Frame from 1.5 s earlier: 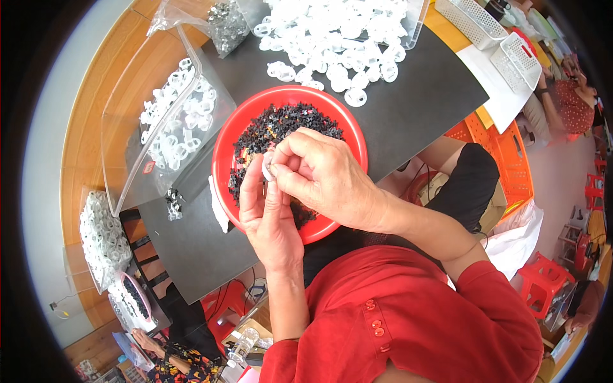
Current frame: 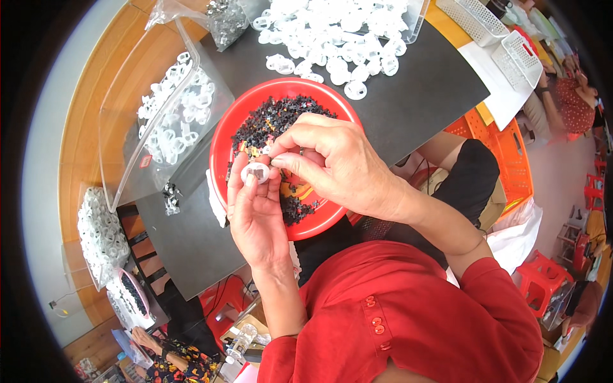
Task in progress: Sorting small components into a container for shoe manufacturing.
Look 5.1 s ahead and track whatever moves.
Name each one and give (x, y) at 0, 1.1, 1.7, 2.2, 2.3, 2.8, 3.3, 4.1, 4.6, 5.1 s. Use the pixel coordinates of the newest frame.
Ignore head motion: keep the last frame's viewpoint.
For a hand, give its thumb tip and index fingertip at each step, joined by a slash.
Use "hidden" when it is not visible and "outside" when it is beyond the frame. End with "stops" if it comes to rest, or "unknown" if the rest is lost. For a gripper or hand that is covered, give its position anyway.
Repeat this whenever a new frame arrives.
white plastic disc: (255, 174) (267, 178) hidden hidden hidden (291, 168) (282, 169) (285, 175) (113, 52) hidden
white plastic disc: (284, 66) (284, 66) (284, 66) (284, 66) (284, 66) (284, 66) (284, 66) (284, 66) (284, 66) (279, 89)
left hand: (249, 181)/(238, 153) (258, 181)/(261, 166) (284, 178)/(294, 178) (279, 178)/(293, 178) (279, 178)/(294, 177) (278, 177)/(282, 149) (279, 182)/(275, 153) (288, 189)/(278, 163) (91, 152)/(150, 91) (265, 163)/(256, 140)
right hand: (286, 159)/(283, 151) (332, 179)/(331, 172) (308, 169)/(303, 160) (303, 176)/(304, 167) (304, 174)/(304, 166) (308, 172)/(314, 164) (297, 179)/(302, 166) (302, 180)/(308, 174) (303, 61)/(310, 60) (288, 80)/(290, 79)

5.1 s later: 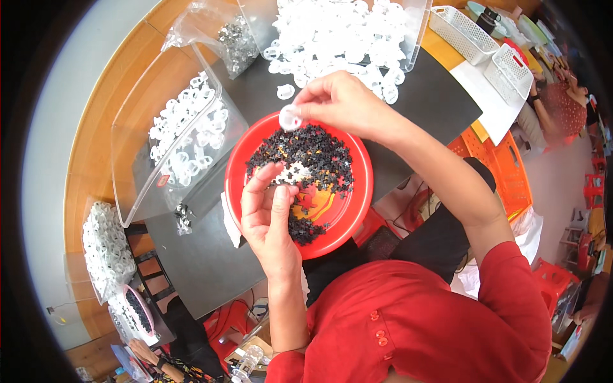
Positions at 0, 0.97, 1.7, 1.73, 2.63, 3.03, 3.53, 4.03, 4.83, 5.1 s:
white plastic disc: (290, 118) (230, 204) (215, 220) (217, 220) (254, 230) (250, 227) (244, 224) (247, 209) (249, 205) (247, 214)
small metal insert: hidden hidden hidden hidden (262, 208) (283, 218) hidden hidden hidden hidden
left hand: (281, 187)/(271, 166) (224, 213)/(219, 186) (219, 230)/(203, 207) (221, 230)/(204, 206) (262, 212)/(263, 212) (252, 213)/(251, 197) (232, 209)/(235, 186) (249, 219)/(246, 176) (255, 217)/(247, 175) (252, 226)/(244, 185)
right hand: (299, 110)/(300, 109) (315, 169)/(315, 165) (283, 169)/(283, 167) (285, 169)/(284, 167) (277, 208)/(280, 201) (276, 198)/(281, 196) (316, 225)/(326, 223) (330, 234)/(335, 228) (325, 228)/(329, 228) (322, 237)/(321, 230)

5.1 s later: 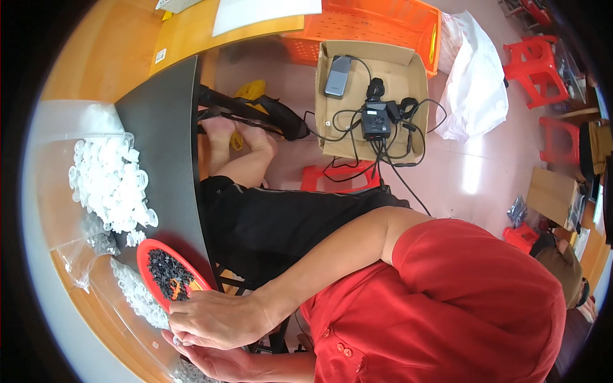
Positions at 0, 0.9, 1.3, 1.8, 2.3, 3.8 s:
white plastic disc: (177, 341) (194, 360) (198, 367) (200, 372) (206, 375) (212, 375)
left hand: (180, 348)/(164, 328) (202, 372)/(181, 355) (205, 375)/(185, 361) (206, 382)/(187, 371) outside/(194, 378) (214, 382)/(201, 376)
right hand: (186, 343)/(190, 332) (209, 370)/(211, 359) (217, 378)/(218, 368) (223, 382)/(223, 370) outside/(229, 376) outside/(233, 379)

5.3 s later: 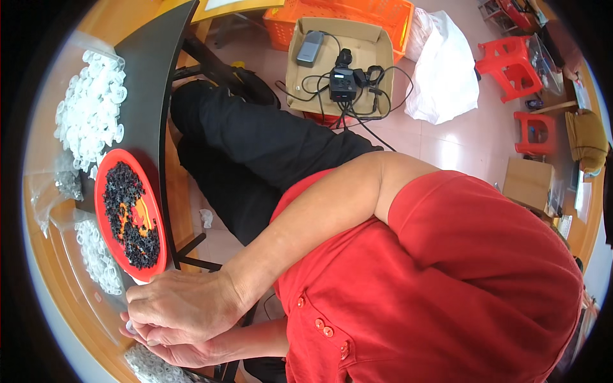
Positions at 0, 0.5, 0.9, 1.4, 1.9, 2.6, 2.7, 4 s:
white plastic disc: hidden hidden hidden (151, 264) (137, 255) (131, 245) (132, 243) (128, 250)
small metal insert: hidden hidden hidden (117, 236) (130, 256) (133, 245) (134, 243) (127, 248)
right hand: (147, 340)/(157, 335) (155, 338)/(165, 328) (159, 349)/(162, 335) (126, 235)/(127, 233) (133, 251)/(135, 242) (137, 240)/(130, 236) (140, 238)/(132, 235) (126, 240)/(118, 240)

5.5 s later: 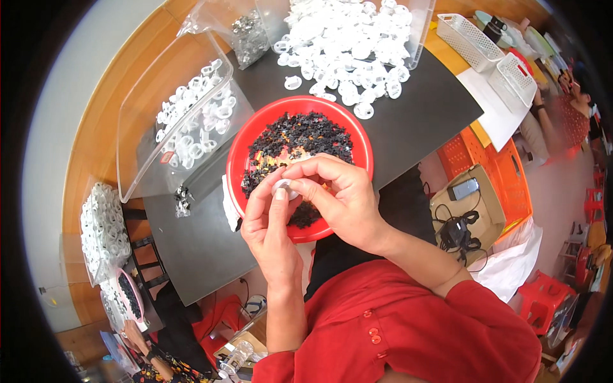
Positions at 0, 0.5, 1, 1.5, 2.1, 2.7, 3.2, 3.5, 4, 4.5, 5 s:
white plastic disc: (284, 189) (291, 207) hidden hidden hidden (282, 193) (288, 175) (279, 168) (272, 168) (253, 174) (230, 198)
small metal insert: hidden (290, 206) hidden hidden hidden (282, 193) (288, 175) (279, 168) (272, 168) (253, 174) hidden
left hand: (277, 190)/(275, 170) (285, 210)/(281, 183) (274, 207)/(270, 185) (287, 210)/(277, 182) (262, 196)/(261, 174) (279, 196)/(270, 171) (281, 183)/(273, 158) (274, 177)/(265, 155) (265, 180)/(262, 156) (243, 185)/(243, 162) (219, 205)/(218, 185)
right hand: (298, 182)/(291, 175) (308, 202)/(299, 196) (301, 209)/(292, 203) (292, 209)/(284, 204) (299, 207)/(296, 204) (352, 156)/(343, 152) (307, 164)/(303, 162) (294, 153)/(291, 153) (279, 151)/(277, 156) (286, 147)/(286, 146) (304, 157)/(300, 151)

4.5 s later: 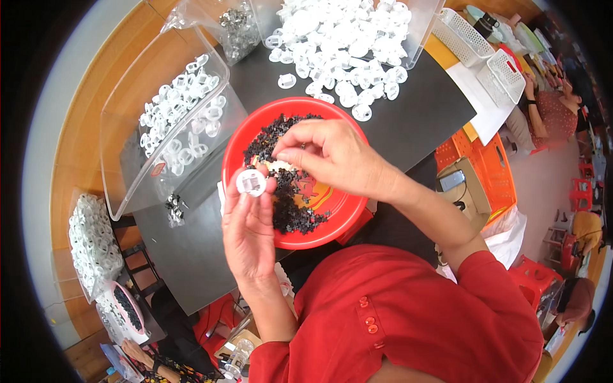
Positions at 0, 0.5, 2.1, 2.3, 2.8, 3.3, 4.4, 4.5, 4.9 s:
white plastic disc: (251, 183) (227, 208) (269, 188) (270, 189) (275, 188) (275, 179) (277, 194) (277, 184) (130, 100)
left hand: (242, 196)/(239, 170) (217, 217)/(213, 194) (264, 180)/(269, 175) (269, 181)/(274, 176) (254, 182)/(273, 173) (267, 188)/(268, 164) (283, 206)/(274, 184) (284, 198)/(275, 176) (105, 152)/(161, 108)
right hand: (287, 156)/(286, 153) (302, 162)/(298, 156) (293, 170)/(287, 163) (291, 176)/(288, 170) (292, 174)/(292, 165) (289, 180)/(292, 174) (295, 201)/(292, 190) (298, 190)/(297, 184) (303, 82)/(305, 77)

